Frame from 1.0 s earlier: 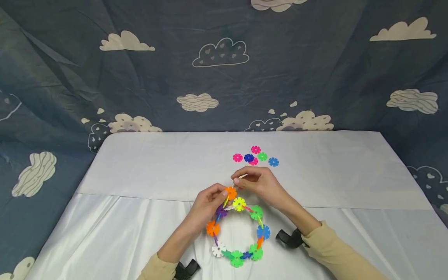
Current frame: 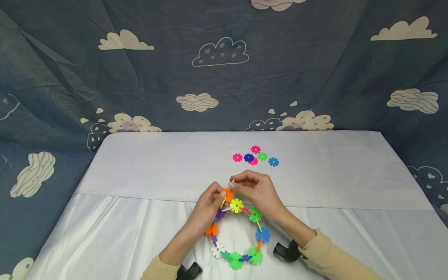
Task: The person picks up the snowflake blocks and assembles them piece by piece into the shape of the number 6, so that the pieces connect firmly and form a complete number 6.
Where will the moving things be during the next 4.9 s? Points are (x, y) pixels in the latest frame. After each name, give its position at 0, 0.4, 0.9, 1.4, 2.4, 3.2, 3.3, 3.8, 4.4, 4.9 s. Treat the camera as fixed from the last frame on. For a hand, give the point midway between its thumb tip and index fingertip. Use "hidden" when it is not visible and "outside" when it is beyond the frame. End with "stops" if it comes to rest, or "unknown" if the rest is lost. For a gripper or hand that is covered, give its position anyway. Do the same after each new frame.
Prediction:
light blue snowflake block: (274, 162) (274, 162) (274, 162) (273, 162) (266, 172) (245, 178) (243, 179) (239, 181) stops
right hand: (237, 183) (238, 184) (248, 176) (276, 165) (272, 170) (251, 175) (250, 176) (246, 179) (244, 180) (243, 175)

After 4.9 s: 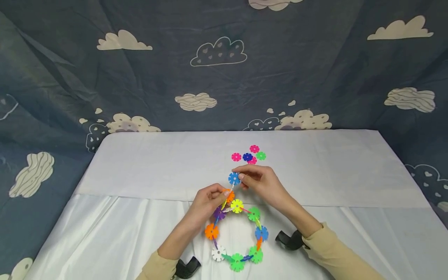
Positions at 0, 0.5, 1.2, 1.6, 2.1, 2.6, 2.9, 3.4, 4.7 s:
white snowflake block: (232, 188) (229, 191) (224, 194) stops
light blue snowflake block: (234, 179) (231, 181) (227, 184) stops
green snowflake block: (261, 156) (261, 156) (261, 156) (261, 156) (261, 156) (261, 158) (261, 159) (257, 168) (239, 181)
right hand: (242, 174) (241, 177) (242, 179) (259, 167) (268, 151) (266, 158) (266, 159) (264, 167) (247, 182)

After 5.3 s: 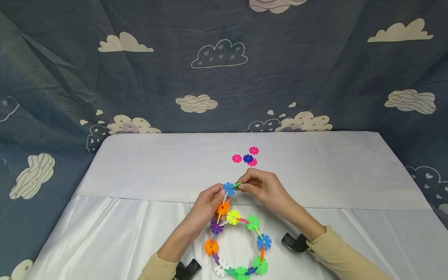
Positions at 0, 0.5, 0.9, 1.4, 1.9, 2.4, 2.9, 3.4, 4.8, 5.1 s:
pink snowflake block: (254, 150) (254, 150) (254, 150) (254, 150) (254, 152) (259, 156) (255, 166) (244, 180) (241, 184) (240, 184)
right hand: (245, 187) (246, 187) (256, 174) (265, 154) (261, 151) (265, 156) (261, 165) (250, 178) (246, 181) (246, 182)

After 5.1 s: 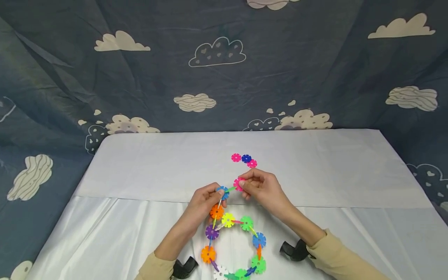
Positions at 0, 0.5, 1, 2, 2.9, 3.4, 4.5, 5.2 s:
pink snowflake block: (239, 184) (236, 182) (232, 180) stops
pink snowflake block: (252, 163) (252, 163) (252, 163) (255, 162) (244, 177) (240, 178) stops
left hand: (231, 195) (229, 194) (226, 191) (229, 182) stops
right hand: (245, 182) (243, 180) (258, 168) (260, 165) (250, 180) (246, 181) (255, 170) (252, 160)

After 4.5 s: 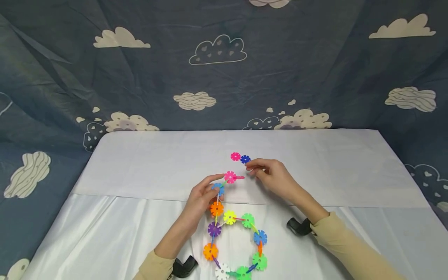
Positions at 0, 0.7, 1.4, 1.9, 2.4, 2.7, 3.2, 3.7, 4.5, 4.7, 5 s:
dark blue snowflake block: (245, 159) (245, 160) (253, 168) (249, 178) (246, 178) (244, 179) (242, 178) (243, 178) stops
left hand: (228, 182) (227, 181) (227, 181) (226, 180) (226, 180) (229, 182) (232, 181) (235, 183) (237, 184) (237, 182) (237, 178)
right hand: (255, 169) (252, 159) (258, 166) (258, 175) (254, 176) (253, 177) (251, 177) (251, 176) (246, 155) (242, 156) (246, 159)

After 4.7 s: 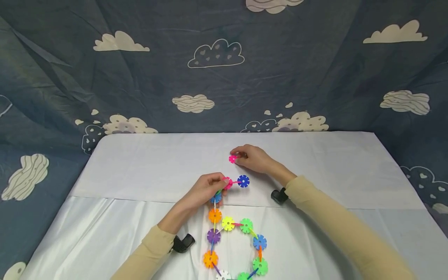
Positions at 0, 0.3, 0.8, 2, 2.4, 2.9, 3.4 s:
pink snowflake block: (233, 159) (237, 161) (248, 166) (254, 181) stops
left hand: (235, 184) (235, 179) (240, 177) (240, 177) (240, 175) (237, 175) (235, 182)
right hand: (241, 158) (244, 161) (256, 165) (260, 186) (259, 184) (265, 180) (255, 220)

